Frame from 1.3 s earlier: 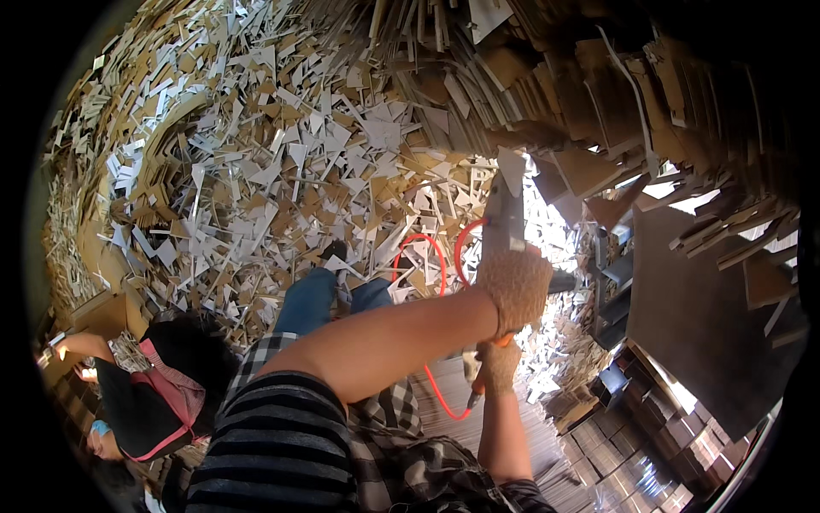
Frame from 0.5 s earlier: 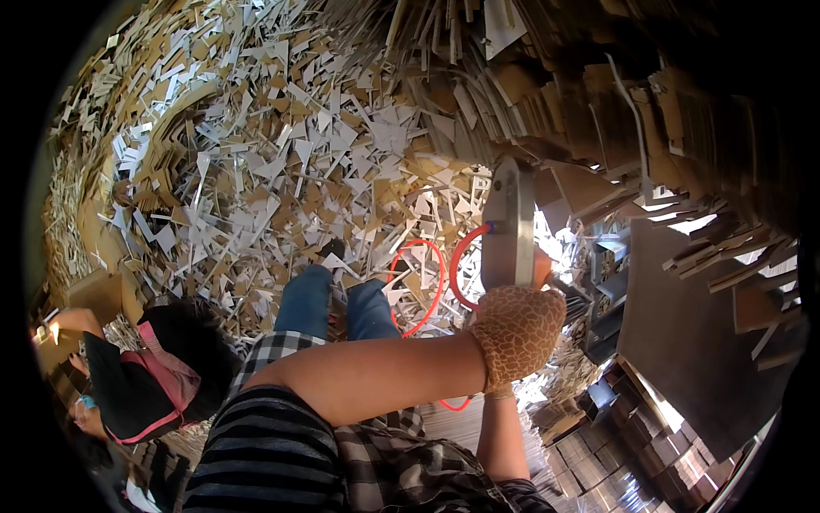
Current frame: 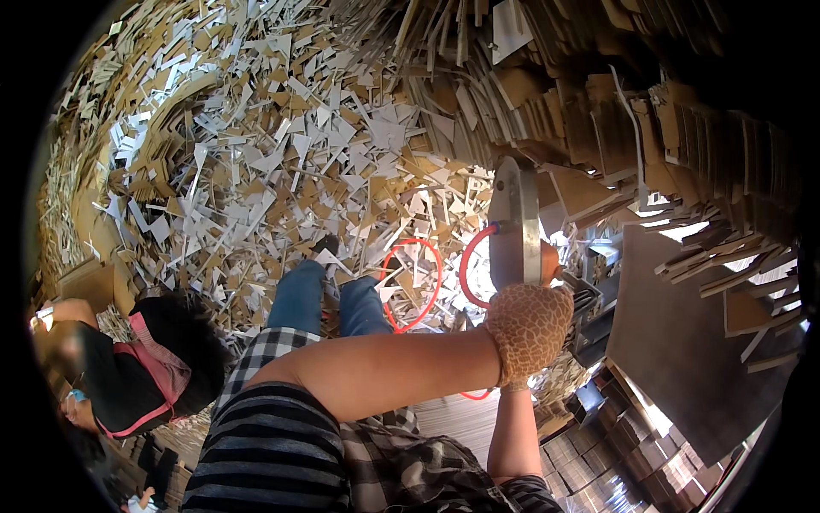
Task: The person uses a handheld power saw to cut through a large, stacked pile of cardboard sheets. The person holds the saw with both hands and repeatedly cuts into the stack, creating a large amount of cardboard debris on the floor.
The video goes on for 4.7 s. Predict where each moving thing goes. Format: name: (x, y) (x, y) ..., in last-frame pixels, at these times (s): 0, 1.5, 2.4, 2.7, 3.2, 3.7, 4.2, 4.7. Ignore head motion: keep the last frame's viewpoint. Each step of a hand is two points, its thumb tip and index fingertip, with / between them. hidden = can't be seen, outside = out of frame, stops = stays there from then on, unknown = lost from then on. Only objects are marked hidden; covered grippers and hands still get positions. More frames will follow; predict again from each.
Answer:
orange handheld power saw: (523, 263) (499, 238) (488, 257) (487, 225) (505, 240) (487, 246) (477, 232) (479, 221)
left hand: (532, 322)/(535, 311) (513, 287)/(514, 262) (477, 321)/(476, 308) (487, 288)/(486, 271) (498, 306)/(501, 285) (488, 306)/(483, 287) (486, 264)/(485, 249) (484, 266)/(489, 244)
right hand: (498, 330)/(504, 328) (475, 327)/(482, 323) (454, 304)/(461, 301) (456, 304)/(462, 300) (463, 296)/(474, 287) (444, 305)/(452, 299) (442, 300)/(448, 299) (452, 290)/(458, 287)

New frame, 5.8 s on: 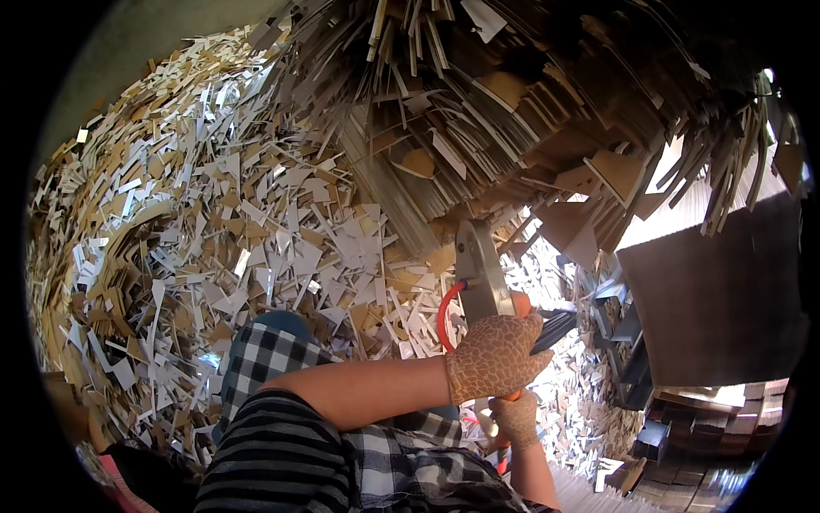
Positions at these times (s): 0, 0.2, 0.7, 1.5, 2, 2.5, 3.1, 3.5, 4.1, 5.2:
orange handheld power saw: (497, 308) (487, 304) (491, 310) (480, 305) (498, 304) (492, 316) (503, 308) (491, 324) (491, 311) (491, 300)
left hand: (545, 355)/(525, 340) (524, 329)/(515, 309) (531, 340)/(516, 322) (516, 335)/(502, 320) (520, 322)/(515, 301) (529, 353)/(517, 330) (549, 346)/(530, 332) (520, 334)/(502, 328) (508, 319)/(499, 307) (518, 330)/(507, 318)
right hand: (493, 401)/(495, 397) (496, 391)/(500, 390) (511, 390)/(515, 382) (487, 388)/(491, 383) (507, 381)/(509, 379) (499, 399)/(503, 395) (514, 389)/(517, 381) (512, 391)/(516, 386) (502, 370)/(515, 374) (512, 360)/(516, 357)

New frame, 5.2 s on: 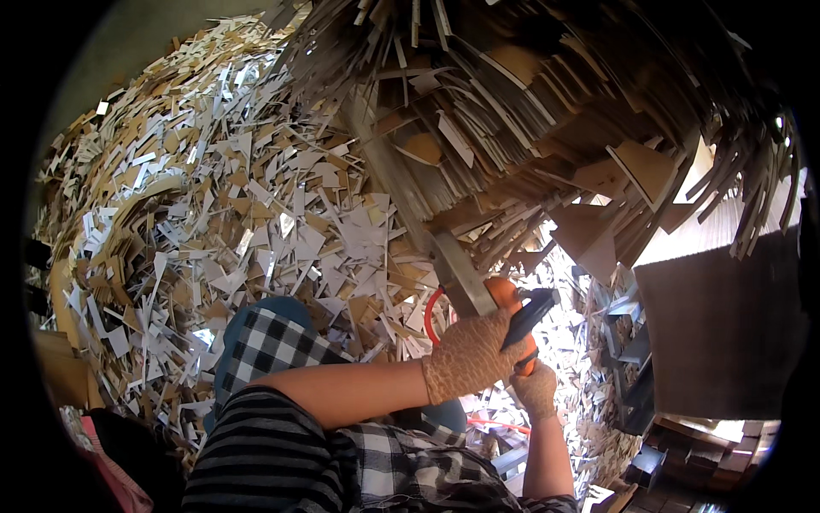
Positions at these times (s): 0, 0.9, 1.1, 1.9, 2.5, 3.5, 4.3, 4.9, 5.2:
orange handheld power saw: (495, 305) (492, 318) (485, 334) (485, 310) (469, 329) (474, 299) (481, 307) (465, 309) (471, 317)
left hand: (519, 341)/(508, 326) (508, 326)/(499, 316) (506, 354)/(502, 341) (512, 347)/(502, 330) (488, 347)/(480, 337) (485, 308)/(482, 290) (488, 311)/(486, 302) (488, 300)/(485, 287) (484, 321)/(481, 307)
right hand: (512, 371)/(517, 367) (498, 394)/(501, 388) (490, 411)/(494, 405) (497, 386)/(502, 379) (478, 404)/(484, 398) (490, 369)/(495, 361) (497, 376)/(499, 372) (472, 378)/(475, 374) (482, 388)/(487, 383)

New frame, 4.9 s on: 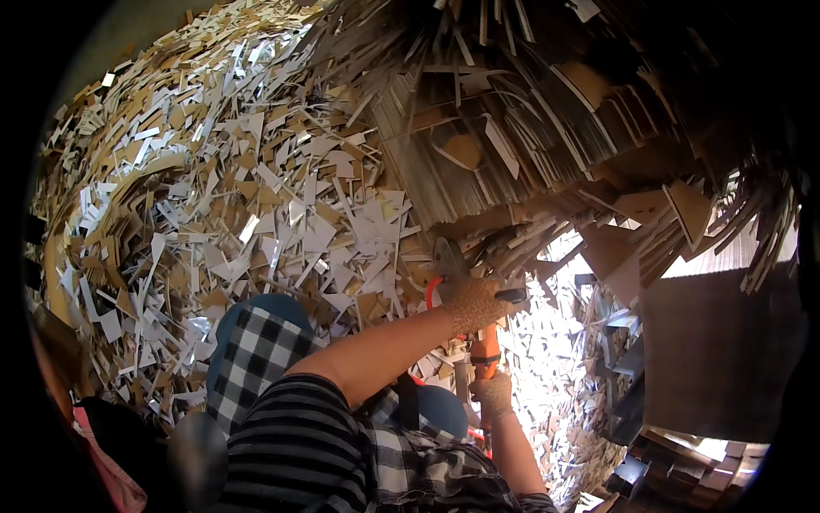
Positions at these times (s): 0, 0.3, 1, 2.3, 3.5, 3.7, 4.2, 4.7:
left hand: (506, 308)/(504, 294) (501, 330)/(498, 315) (501, 335)/(505, 315) (502, 333)/(497, 318) (490, 323)/(489, 309) (482, 318)/(477, 314) (484, 314)/(482, 300) (484, 315)/(489, 302)
right hand: (477, 383)/(480, 378) (486, 393)/(492, 388) (496, 384)/(501, 379) (494, 382)/(501, 374) (487, 377)/(494, 368) (469, 384)/(476, 379) (466, 380)/(471, 378) (464, 373)/(469, 372)

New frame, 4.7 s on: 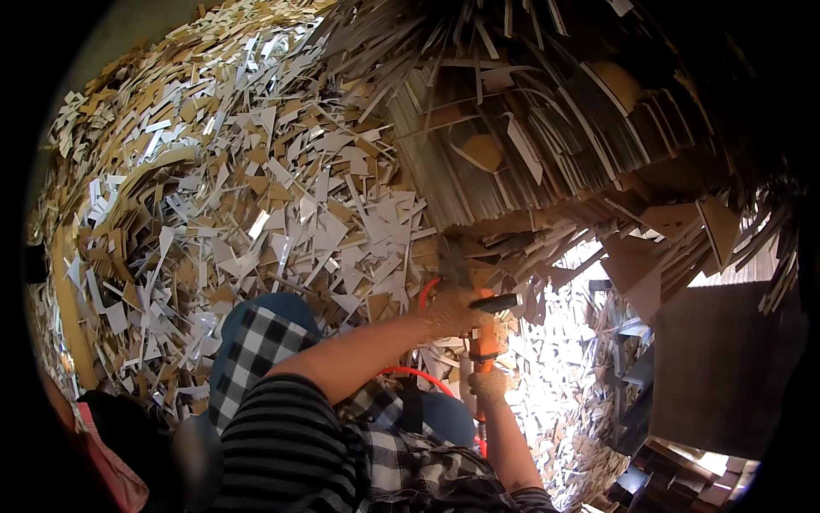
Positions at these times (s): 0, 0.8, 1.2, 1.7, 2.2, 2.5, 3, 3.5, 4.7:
orange handheld power saw: (479, 315) (486, 332) (478, 322) (483, 320) (499, 317) (500, 317) (484, 316) (438, 344) (655, 463)
left hand: (493, 323)/(498, 310) (511, 334)/(504, 326) (502, 320)/(493, 315) (501, 317)/(499, 308) (498, 324)/(496, 312) (505, 317)/(503, 308) (503, 300)/(494, 302) (456, 332)/(438, 338) unknown
right hand: (471, 380)/(475, 378) (477, 398)/(481, 395) (459, 388)/(463, 385) (475, 386)/(479, 385) (500, 369)/(514, 376) (507, 384)/(513, 379) (495, 391)/(500, 387) (479, 431)/(482, 424) outside

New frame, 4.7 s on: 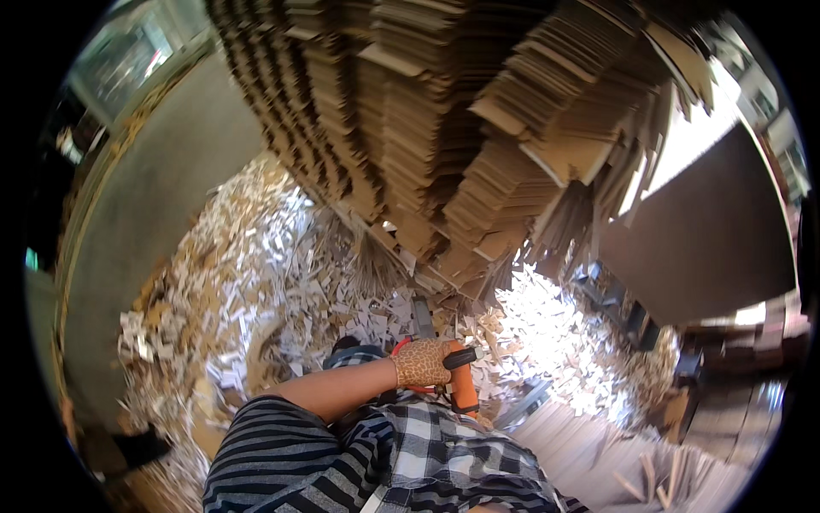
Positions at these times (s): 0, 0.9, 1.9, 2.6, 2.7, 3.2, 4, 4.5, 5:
orange handheld power saw: (451, 359) (401, 332) (405, 329) (395, 332) (398, 326) (399, 323) (395, 332) (403, 327) (405, 328)
left hand: (447, 378)/(449, 359) (391, 342)/(398, 333) (387, 346)/(395, 335) (377, 345)/(386, 336) (380, 343)/(389, 333) (381, 344)/(388, 332) (381, 342)/(388, 334) (386, 336)/(393, 327) (390, 337)/(394, 329)
right hand: (465, 416)/(475, 413) (377, 380)/(382, 383) (378, 375)/(384, 377) (368, 374)/(373, 376) (371, 371)/(376, 373) (370, 369)/(377, 370) (365, 375)/(370, 377) (373, 370)/(378, 371) (373, 369)/(378, 371)

